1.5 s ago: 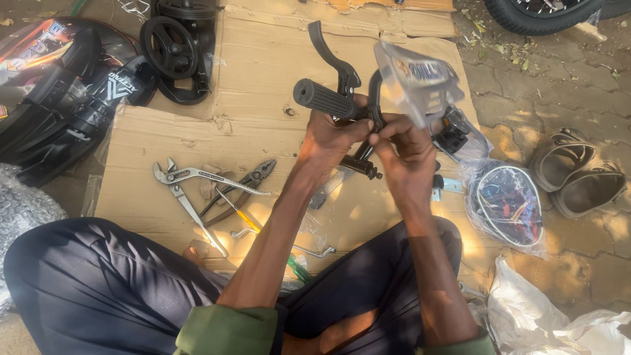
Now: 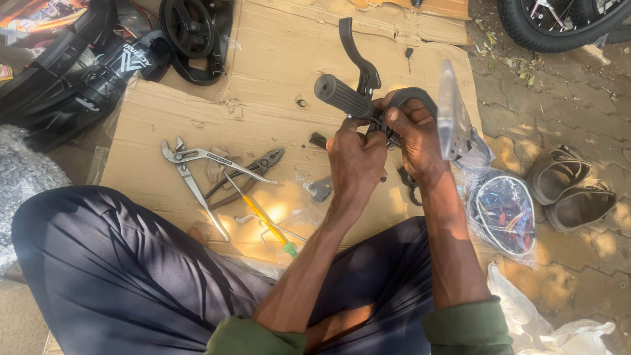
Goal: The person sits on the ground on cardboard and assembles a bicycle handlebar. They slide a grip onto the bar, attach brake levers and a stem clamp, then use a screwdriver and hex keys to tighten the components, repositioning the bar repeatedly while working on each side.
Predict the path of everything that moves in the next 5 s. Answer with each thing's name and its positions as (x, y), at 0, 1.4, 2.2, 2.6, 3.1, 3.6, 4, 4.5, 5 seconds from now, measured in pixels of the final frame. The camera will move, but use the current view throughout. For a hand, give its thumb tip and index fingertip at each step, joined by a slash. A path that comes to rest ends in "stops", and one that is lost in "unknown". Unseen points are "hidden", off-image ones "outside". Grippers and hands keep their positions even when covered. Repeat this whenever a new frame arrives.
black bicycle handlebar assembly with grips, brake levers and hand guard: (375, 116) (350, 138) (351, 136) (351, 139) (347, 133) (349, 132) (355, 143) stops
left hand: (376, 134)/(368, 122) (368, 141)/(352, 122) (351, 136)/(337, 112) (307, 132)/(320, 105) (322, 104)/(340, 106) (333, 103)/(351, 102) (330, 108)/(349, 111) (334, 109)/(353, 114) (339, 104)/(351, 108)
right hand: (390, 111)/(385, 103) (371, 103)/(356, 119) (347, 110)/(350, 120) (355, 131)/(356, 113) (351, 125)/(349, 104) (357, 127)/(366, 115) (357, 137)/(376, 137) (360, 136)/(375, 135) (349, 143)/(370, 133)

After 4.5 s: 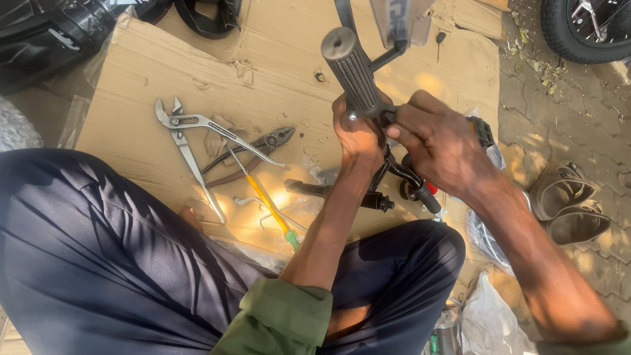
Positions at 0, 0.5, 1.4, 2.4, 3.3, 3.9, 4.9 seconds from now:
black bicycle handlebar assembly with grips, brake levers and hand guard: (380, 133) (384, 130) (393, 157) (378, 138) (369, 136) (353, 121) (311, 53)
left hand: (359, 89)/(379, 98) (368, 85)/(380, 92) (371, 104)/(394, 115) (352, 89)/(367, 100) (338, 92)/(349, 100) (303, 68)/(312, 71) outside/(266, 8)
right hand: (389, 127)/(404, 129) (376, 134)/(400, 125) (404, 167)/(404, 169) (488, 70)/outside (361, 152)/(366, 143) (348, 138)/(353, 131) (307, 71)/(315, 33)

